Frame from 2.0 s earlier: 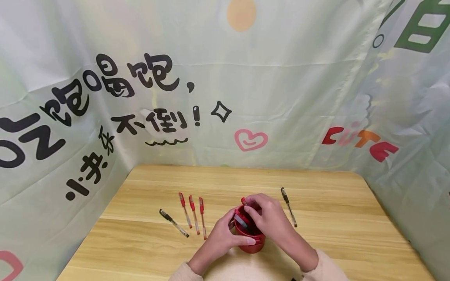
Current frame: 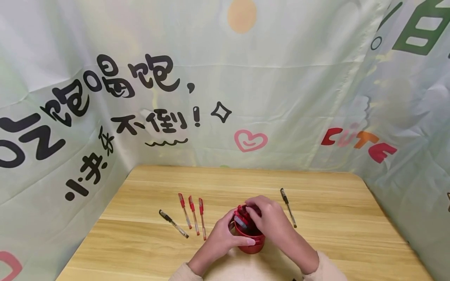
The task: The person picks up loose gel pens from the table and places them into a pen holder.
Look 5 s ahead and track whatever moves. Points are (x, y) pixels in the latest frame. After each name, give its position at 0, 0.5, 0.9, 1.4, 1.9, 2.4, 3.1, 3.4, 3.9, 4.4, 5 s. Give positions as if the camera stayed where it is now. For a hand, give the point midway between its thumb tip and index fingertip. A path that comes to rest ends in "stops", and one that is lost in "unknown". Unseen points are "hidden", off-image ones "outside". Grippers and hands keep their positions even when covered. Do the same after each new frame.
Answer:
black gel pen: (288, 207) (288, 207) (288, 207) (288, 207) (288, 207) (289, 204) (288, 205) (290, 205) (290, 206) (291, 204) (285, 195)
right hand: (251, 208) (259, 199) (266, 193) (276, 190) (283, 192) (288, 196) (288, 203) (290, 203) (292, 204) (290, 199) (285, 184)

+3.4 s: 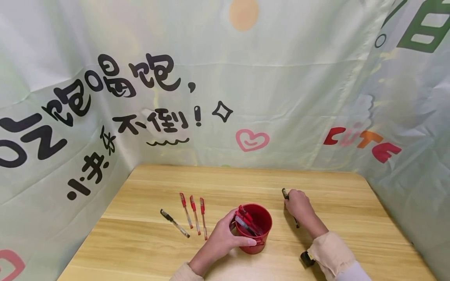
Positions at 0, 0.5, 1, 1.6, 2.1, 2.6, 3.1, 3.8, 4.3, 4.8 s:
black gel pen: (290, 207) (290, 208) (291, 205) (285, 195) (278, 189) (270, 187) (258, 197) (249, 208) (247, 212) (246, 213)
right hand: (292, 204) (294, 204) (292, 199) (286, 184) (281, 179) (274, 180) (261, 192) (250, 209) (251, 213) (254, 219)

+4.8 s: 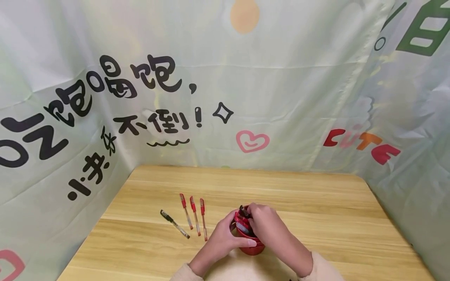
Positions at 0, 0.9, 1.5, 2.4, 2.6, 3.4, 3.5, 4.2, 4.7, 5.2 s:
left hand: (256, 225) (256, 225) (256, 225) (256, 226) (255, 225) (256, 225) (255, 226) (205, 205) (177, 210) (169, 217)

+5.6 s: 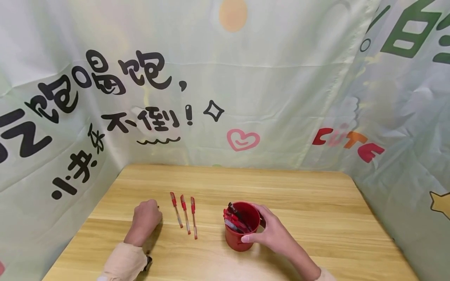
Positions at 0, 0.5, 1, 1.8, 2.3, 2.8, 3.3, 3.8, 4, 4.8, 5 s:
black gel pen: (156, 219) (153, 218) (153, 219) (164, 207) (178, 200) (194, 195) (213, 191) (242, 200) (247, 210) (252, 222) (253, 223)
left hand: (157, 215) (159, 215) (159, 216) (174, 192) (184, 184) (200, 180) (218, 178) (243, 192) (251, 201) (260, 223) (261, 225)

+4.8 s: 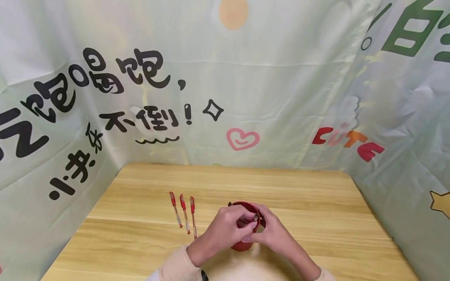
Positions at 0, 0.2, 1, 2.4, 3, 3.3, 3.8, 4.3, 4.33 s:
left hand: (260, 223) (261, 225) (261, 222) (225, 188) (198, 182) (188, 183) (179, 189) (178, 198) (178, 198)

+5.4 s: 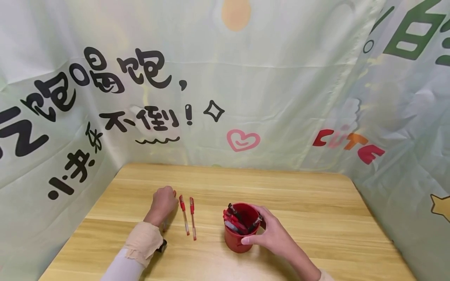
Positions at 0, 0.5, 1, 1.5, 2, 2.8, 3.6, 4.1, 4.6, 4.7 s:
red gel pen: (169, 208) (169, 207) (177, 196) (190, 189) (207, 187) (234, 196) (250, 215) (255, 223) stops
left hand: (175, 201) (176, 195) (190, 182) (206, 175) (221, 174) (245, 183) (260, 215) (263, 227) stops

